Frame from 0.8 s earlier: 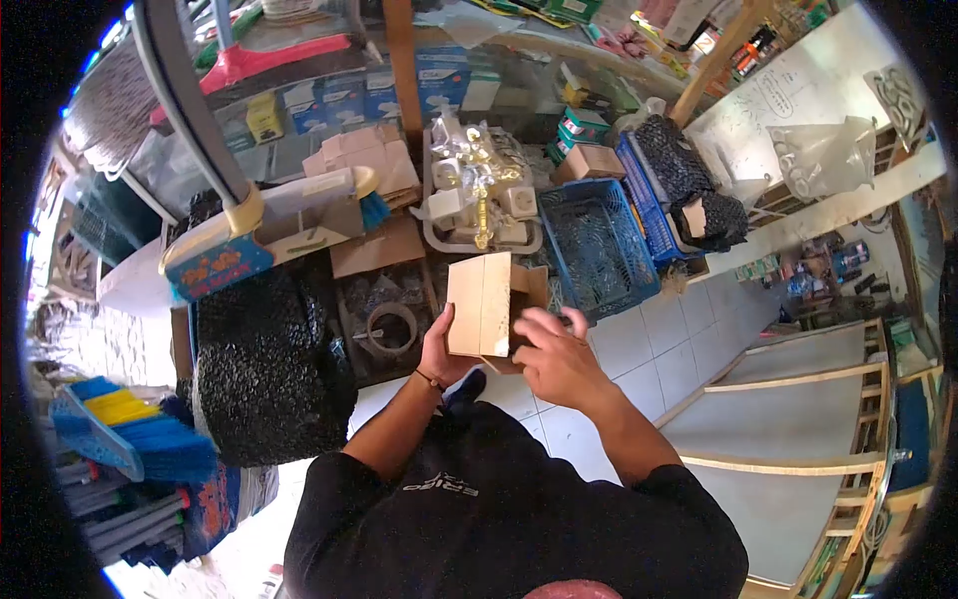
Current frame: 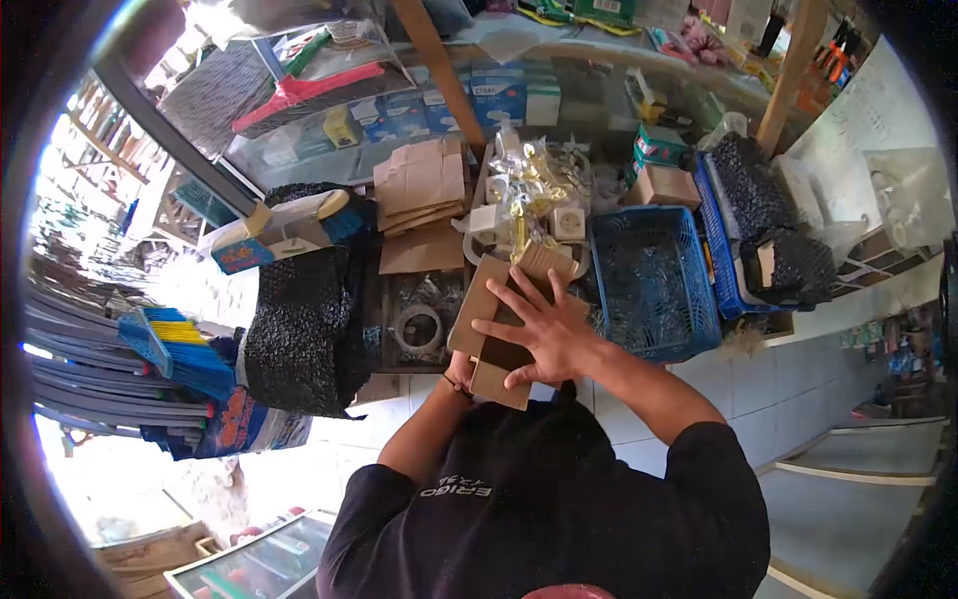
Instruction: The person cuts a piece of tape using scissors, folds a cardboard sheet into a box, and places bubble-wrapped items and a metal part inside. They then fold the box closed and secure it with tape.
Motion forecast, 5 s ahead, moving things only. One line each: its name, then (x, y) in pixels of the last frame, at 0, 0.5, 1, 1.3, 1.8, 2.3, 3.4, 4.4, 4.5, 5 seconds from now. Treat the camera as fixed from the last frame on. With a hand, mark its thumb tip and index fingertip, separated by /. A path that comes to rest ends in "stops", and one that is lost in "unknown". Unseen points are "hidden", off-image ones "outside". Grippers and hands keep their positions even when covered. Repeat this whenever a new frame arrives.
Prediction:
metal part in clear plastic wrap: hidden hidden hidden hidden (545, 233) (565, 224) (539, 307) (511, 304) (509, 308) hidden
left hand: (474, 310)/(506, 294) (487, 318)/(500, 308) (487, 357)/(492, 327) (468, 322)/(465, 300) (508, 349)/(499, 307) (508, 351)/(501, 311) (517, 366)/(507, 291) (517, 362)/(492, 287) stops
right hand: (505, 387)/(480, 325) (503, 370)/(487, 321) (483, 365)/(469, 319) (483, 345)/(478, 318) (536, 243)/(547, 226) (556, 221)/(565, 218) (565, 261)/(558, 290) (521, 320)/(525, 315) (521, 319)/(523, 315) (508, 320)/(509, 320)

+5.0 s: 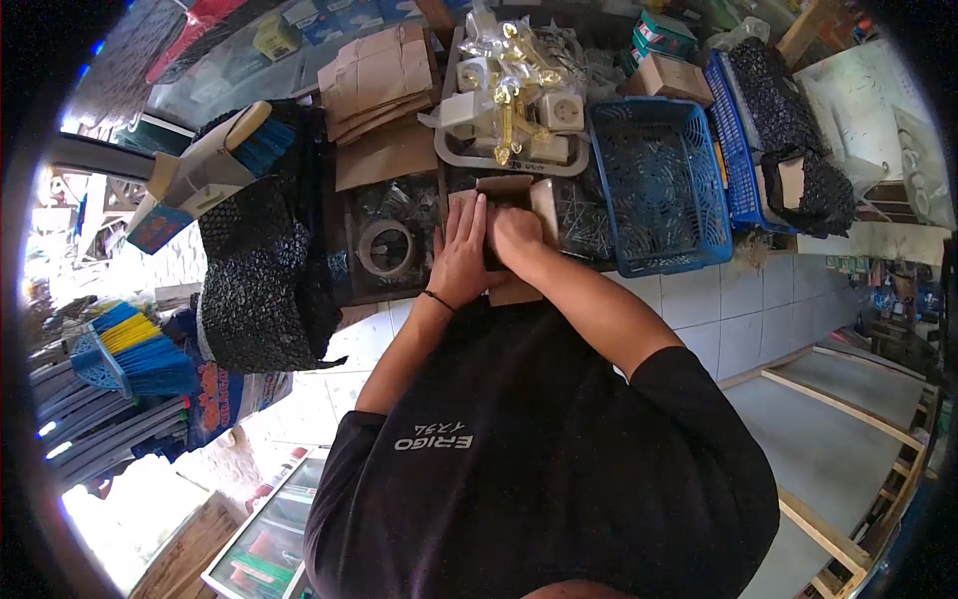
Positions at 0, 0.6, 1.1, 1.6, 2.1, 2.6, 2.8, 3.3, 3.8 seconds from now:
small brown cardboard box: (504, 235) (507, 234) (504, 229) (503, 228) (504, 228) (512, 223) (510, 223) (507, 223) (491, 219)
left hand: (506, 276)/(480, 196) (507, 276)/(483, 199) (478, 276)/(453, 214) (494, 258)/(458, 197) (506, 277)/(499, 222) (531, 270)/(510, 214) (535, 267)/(510, 215) (512, 258)/(488, 216) (470, 237)/(452, 219)
right hand: (496, 227)/(496, 226) (484, 230)/(482, 220) (558, 243)/(578, 204) (497, 223)/(503, 190) (489, 250)/(503, 194) (531, 220)/(522, 202) (551, 234)/(539, 228) (601, 249)/(590, 247) (586, 246)/(576, 247)

